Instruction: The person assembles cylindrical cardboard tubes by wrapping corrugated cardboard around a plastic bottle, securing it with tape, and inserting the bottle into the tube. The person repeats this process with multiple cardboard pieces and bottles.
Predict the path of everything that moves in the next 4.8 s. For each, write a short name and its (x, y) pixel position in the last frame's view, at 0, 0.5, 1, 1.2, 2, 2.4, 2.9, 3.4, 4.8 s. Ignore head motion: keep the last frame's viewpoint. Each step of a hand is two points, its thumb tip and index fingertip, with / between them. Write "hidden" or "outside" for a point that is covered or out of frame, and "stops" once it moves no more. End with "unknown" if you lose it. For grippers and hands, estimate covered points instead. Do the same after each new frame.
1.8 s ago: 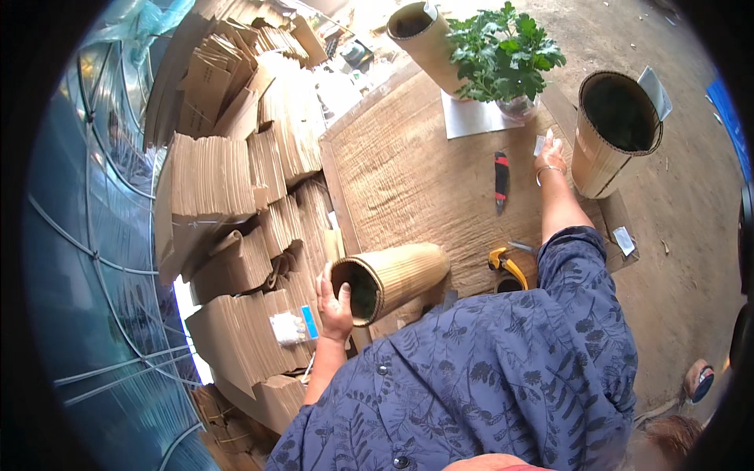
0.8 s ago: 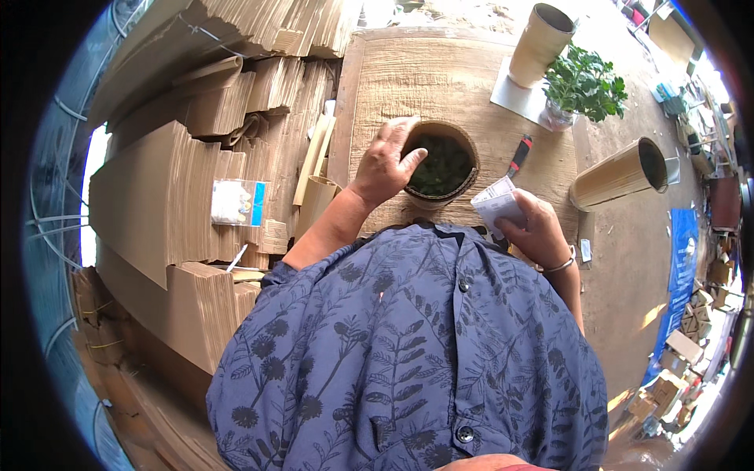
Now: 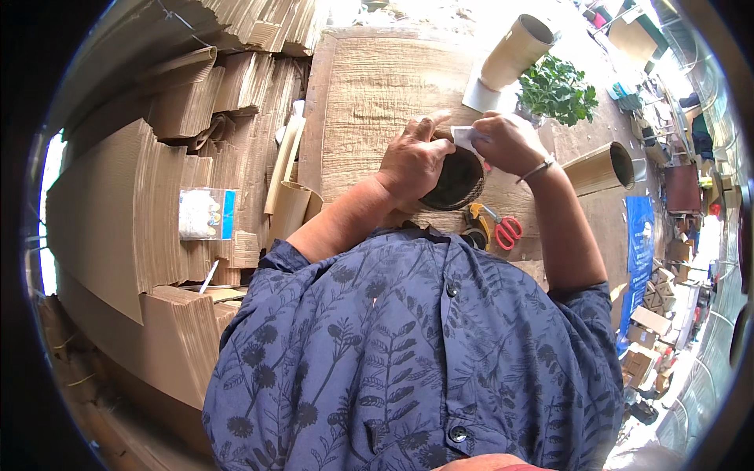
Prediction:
corrugated cardboard tube with plant inside: (448, 177) (447, 176) (436, 172) (433, 170) (456, 48) (468, 28) stops
white paper label: (467, 138) (448, 123) (457, 127) (457, 126) (486, 15) hidden hidden hidden hidden
large curled corrugated cardboard sheet: (292, 212) (292, 212) (292, 212) (292, 212) (292, 212) (292, 212) (292, 212) (287, 236) (371, 193)
left hand: (440, 153)/(451, 149) (440, 148)/(446, 126) (383, 165)/(387, 157) (365, 173)/(368, 163) (340, 285)/(336, 281) (353, 297)/(349, 292) (341, 249)/(335, 242) (302, 272)/(296, 272) (323, 204)/(300, 188)
right hand: (474, 140)/(479, 139) (449, 135)/(453, 120) (467, 137)/(473, 121) (475, 188)/(475, 161) (459, 43)/(464, 43) (468, 16)/(470, 7) (449, 206)/(454, 206) (459, 210)/(459, 208) (421, 212)/(418, 213)

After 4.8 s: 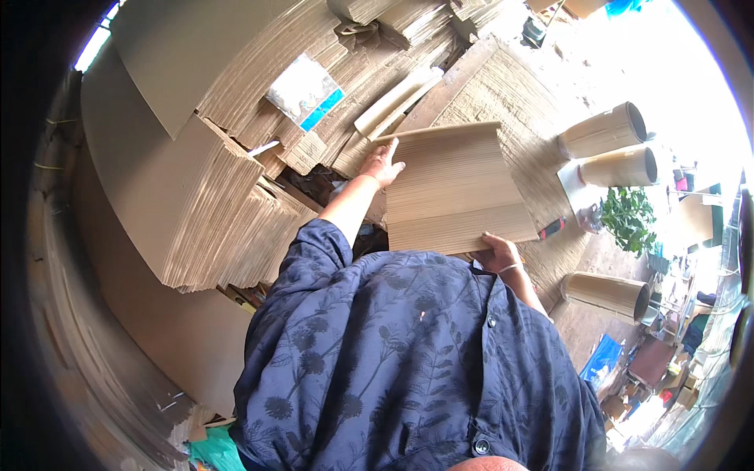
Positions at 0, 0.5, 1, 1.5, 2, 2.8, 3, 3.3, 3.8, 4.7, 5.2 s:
large curled corrugated cardboard sheet: (450, 188) (479, 211) (468, 202) (447, 179) (448, 169) (450, 156) (449, 143) (450, 121) (459, 126) stops
curled corrugated cardboard piece: (398, 102) (398, 102) (406, 95) (449, 213) (447, 202) (462, 190) (462, 179) (464, 155) (470, 158) stops
narrow corrugated cardboard piece: outside outside outside outside outside outside outside outside outside outside (463, 148)
left hand: (404, 166)/(393, 138) (398, 145)/(393, 136) (393, 123)/(391, 120) (423, 197)/(427, 195) (416, 178)/(417, 177) (411, 181)/(412, 159) (398, 185)/(400, 161) (375, 217)/(372, 199) (381, 184)/(380, 168) (413, 2)/(404, 5) (408, 157)/(416, 157)
right hand: (483, 233)/(478, 232) (497, 256)/(493, 254) (485, 254)/(482, 251) (473, 244)/(470, 242) (464, 243)/(460, 242) (458, 223)/(455, 218) (458, 200)/(455, 197) (456, 168)/(453, 167) (465, 175)/(454, 179) (478, 260)/(477, 263) (468, 262)/(471, 259)

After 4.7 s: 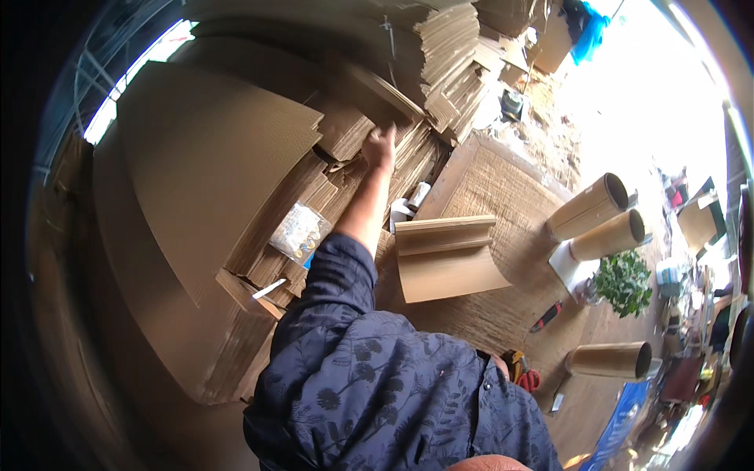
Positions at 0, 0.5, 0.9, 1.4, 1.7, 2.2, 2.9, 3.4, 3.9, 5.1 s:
curled corrugated cardboard piece: (450, 270) (450, 270) (450, 270) (450, 270) (450, 270) (450, 270) (450, 270) (450, 270) (450, 270) (437, 245)
narrow corrugated cardboard piece: (375, 92) (453, 270) (448, 274) (453, 276) (469, 299) (469, 330) (487, 354) (448, 295) (446, 306) (449, 318)
left hand: (392, 127)/(384, 130) (405, 278)/(413, 277) (393, 279)/(406, 279) (404, 275)/(415, 276) (412, 293)/(426, 292) (407, 318)/(418, 313) (413, 338)/(417, 333) (404, 280)/(406, 276) (435, 318)/(431, 299) (441, 331)/(437, 299)
right hand: (481, 359)/(481, 361) (471, 363)/(475, 358) (469, 380)/(475, 376) (475, 360)/(476, 351) (458, 318)/(458, 298) (465, 344)/(467, 339) (503, 360)/(497, 350) (467, 310)/(453, 303) (462, 321)/(447, 314) (442, 244)/(442, 216)

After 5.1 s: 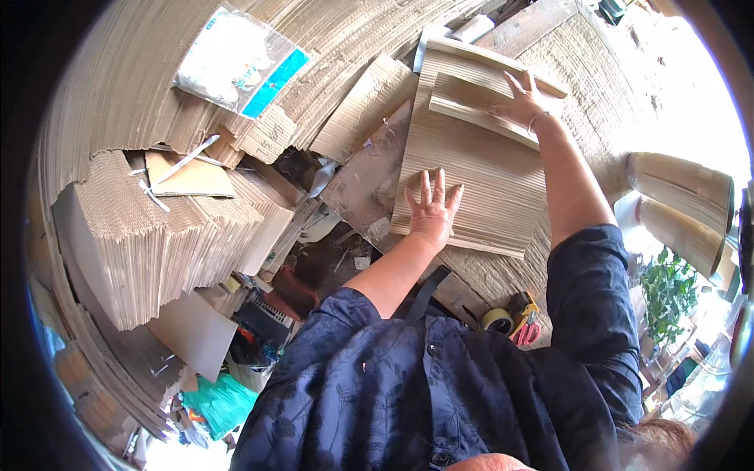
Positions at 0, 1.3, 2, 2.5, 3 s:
curled corrugated cardboard piece: (485, 111) (476, 170) stops
left hand: (450, 232)/(459, 187) (451, 231)/(463, 188) (447, 201)/(454, 176) (445, 207)/(457, 192) (441, 213)/(459, 192)
right hand: (490, 111)/(502, 74) (481, 162)/(477, 132) (481, 159)/(479, 128) (482, 150)/(479, 129) (485, 143)/(484, 129)

